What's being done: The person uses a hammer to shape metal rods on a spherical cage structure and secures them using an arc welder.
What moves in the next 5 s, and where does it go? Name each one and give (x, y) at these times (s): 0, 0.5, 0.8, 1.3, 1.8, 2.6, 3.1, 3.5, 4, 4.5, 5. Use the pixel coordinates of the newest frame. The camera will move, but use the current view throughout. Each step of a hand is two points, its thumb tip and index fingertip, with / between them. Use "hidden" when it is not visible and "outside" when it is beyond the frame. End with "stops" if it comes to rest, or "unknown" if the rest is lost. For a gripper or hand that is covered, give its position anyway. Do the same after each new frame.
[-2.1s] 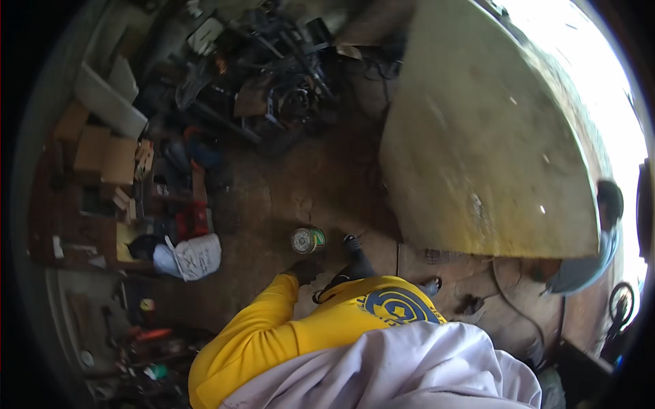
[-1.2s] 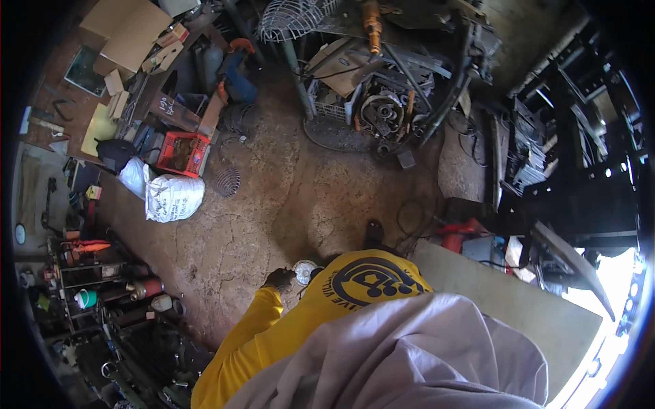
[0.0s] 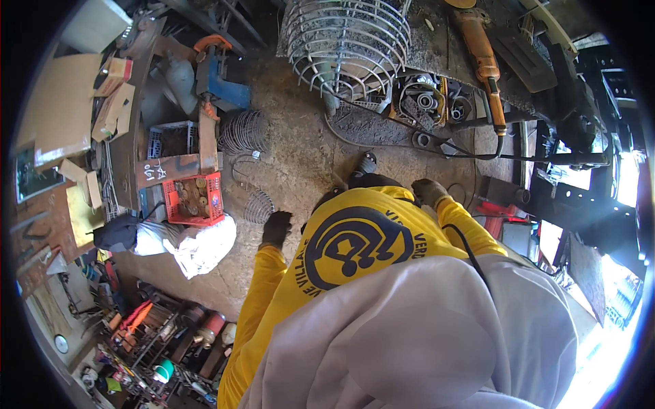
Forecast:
left hand: (290, 224)/(292, 218) (263, 138)/(264, 137) (266, 84)/(267, 79) (281, 79)/(285, 70) (315, 99)/(299, 43) (319, 88)/(301, 36) (318, 84)/(302, 35) (318, 82)/(291, 33) (278, 97)/(266, 70) outside outside
right hand: (414, 193)/(415, 190) (421, 188)/(418, 193) (395, 205)/(395, 207) (360, 217)/(364, 219) (366, 211)/(367, 213) (366, 248)/(362, 247) (351, 235)/(351, 233) (349, 249)/(349, 248) (352, 237)/(354, 236) (348, 229)/(347, 229) (306, 248)/(310, 247)

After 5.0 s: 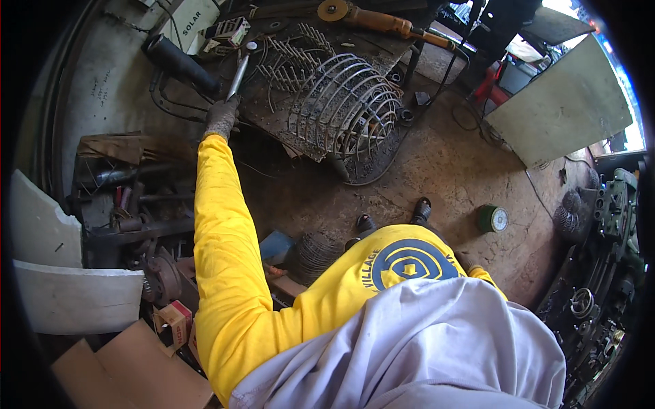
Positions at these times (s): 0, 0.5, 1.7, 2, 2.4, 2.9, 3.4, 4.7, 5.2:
steel hammer: (243, 70) (354, 97) (384, 172) (384, 172) (385, 168) (379, 173) (374, 175) (233, 109) (247, 77)
left hand: (238, 96)/(237, 105) (353, 154)/(344, 152) (334, 73)/(312, 60) (335, 74)/(312, 61) (334, 74)/(315, 65) (329, 74)/(308, 64) (331, 73)/(312, 62) (243, 145)/(241, 145) (245, 94)/(233, 95)
right hand: (452, 257)/(452, 254) (418, 161)/(417, 133) (366, 185)/(371, 170) (364, 187)/(370, 173) (366, 186)/(370, 174) (365, 188)/(369, 176) (361, 184)/(366, 176) (346, 198)/(351, 178) (406, 244)/(413, 241)

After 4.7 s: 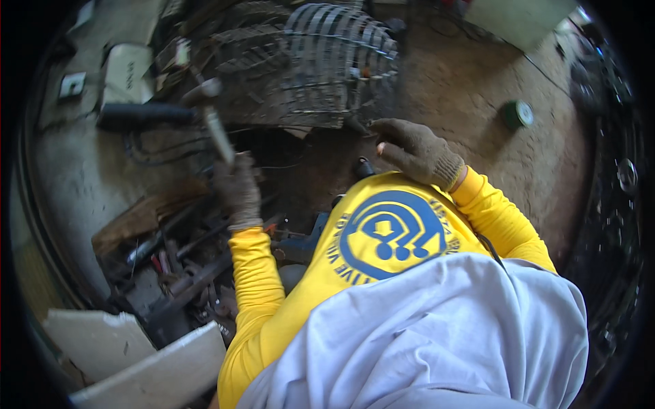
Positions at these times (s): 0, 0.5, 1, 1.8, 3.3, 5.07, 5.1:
steel hammer: (213, 121) (209, 86) (203, 89) (209, 77) (421, 101) (411, 109) (411, 110)
left hand: (243, 151)/(241, 151) (219, 102)/(207, 110) (199, 113)/(193, 112) (224, 89)/(200, 86) (289, 70)/(269, 61) (281, 54)/(266, 50) (283, 53)/(268, 49)
right hand: (382, 150)/(376, 127) (456, 171)/(459, 165) (465, 167)/(467, 165) (436, 151)/(437, 146) (423, 114)/(407, 107) (416, 119)/(397, 118) (414, 121)/(397, 120)

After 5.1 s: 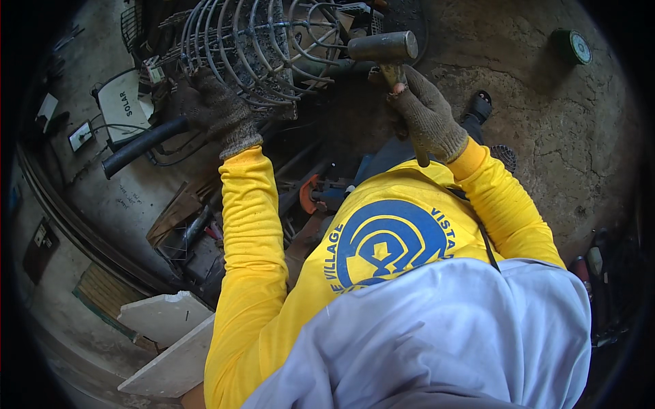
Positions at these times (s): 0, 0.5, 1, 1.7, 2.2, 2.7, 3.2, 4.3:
spherical metal rod cage: (261, 46) (262, 44) (262, 46) (262, 42) (270, 34) stops
steel hammer: (389, 66) (338, 110) (338, 96) (343, 122) (320, 150) (206, 154) (177, 109) (173, 102)
left hand: (197, 70)/(194, 63) (196, 71)/(198, 64) (196, 69)/(195, 61) (205, 64)/(189, 62) (266, 131)/(238, 120) (256, 161)/(253, 158) (202, 118)/(202, 125) (196, 114)/(186, 112)
right hand: (392, 85)/(375, 82) (358, 126)/(346, 89) (358, 115)/(348, 81) (366, 138)/(352, 100) (342, 163)/(320, 119) (315, 179)/(294, 132) (481, 120)/(487, 106) (464, 79)/(471, 77)

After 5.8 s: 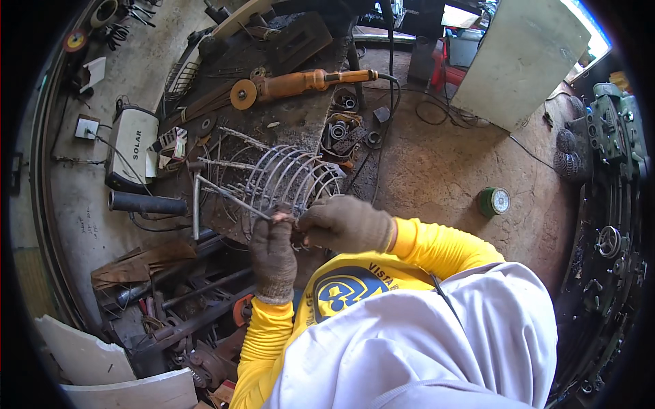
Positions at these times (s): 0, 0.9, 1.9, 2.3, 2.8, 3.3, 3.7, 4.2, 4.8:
thin metal rod: (235, 198) (224, 198) (297, 219) (303, 233) (325, 219) (317, 227) (318, 218) (334, 216) (350, 214)
welding electrode holder with electrode: hidden outside (493, 245) (451, 291) (443, 275) (435, 269) (424, 268) (379, 254) (307, 287)
left hand: (280, 218)/(283, 211) (254, 220)/(259, 219) (257, 234)/(268, 215) (277, 242)/(287, 223) (300, 232)/(307, 215) (299, 235)/(302, 217) (291, 237)/(293, 215) (352, 301)/(351, 279) (339, 289)/(332, 268)
right hand: (312, 228)/(306, 215) (382, 15)/(393, 16) (469, 255)/(466, 244) (419, 297)/(430, 291) (412, 292)/(421, 284) (408, 292)/(415, 281) (399, 295)/(403, 279) (368, 301)/(378, 266) (327, 316)/(330, 284)

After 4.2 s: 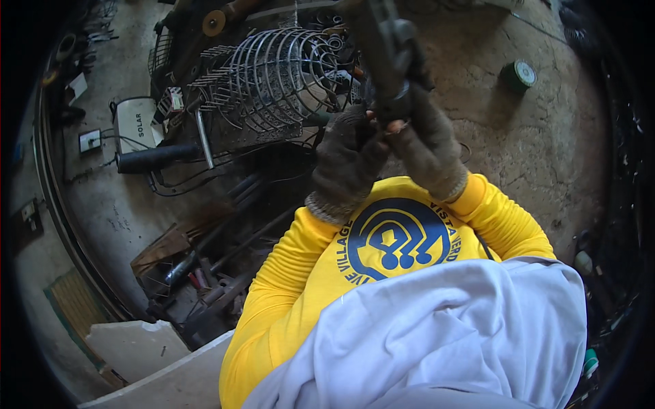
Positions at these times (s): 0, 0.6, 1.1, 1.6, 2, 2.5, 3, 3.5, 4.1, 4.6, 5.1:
thin metal rod: (330, 59) (350, 59) (307, 84) (303, 79) (324, 68) (365, 68) (369, 71) (365, 72) (368, 71) (374, 70) (373, 71)
welding electrode holder with electrode: (383, 53) (313, 121) (475, 51) (465, 81) (467, 114) (461, 152) (445, 154) (436, 159) (418, 163) (413, 163) (409, 163)
left hand: (381, 139)/(373, 116) (371, 155)/(355, 132) (290, 134)/(285, 120) (282, 91)/(280, 81) (302, 71)/(300, 61) (344, 72)/(338, 64) (349, 78)/(345, 66) (339, 77)/(337, 70) (339, 77)/(336, 70) (353, 73)/(350, 62) (355, 77)/(357, 66)
right hand: (397, 120)/(394, 79) (352, 160)/(341, 111) (461, 96)/(457, 70) (454, 130)/(457, 100) (450, 158)/(458, 129) (437, 185)/(446, 159) (424, 186)/(439, 158) (414, 186)/(436, 155) (411, 180)/(416, 162) (410, 176)/(416, 161) (410, 174)/(414, 163)

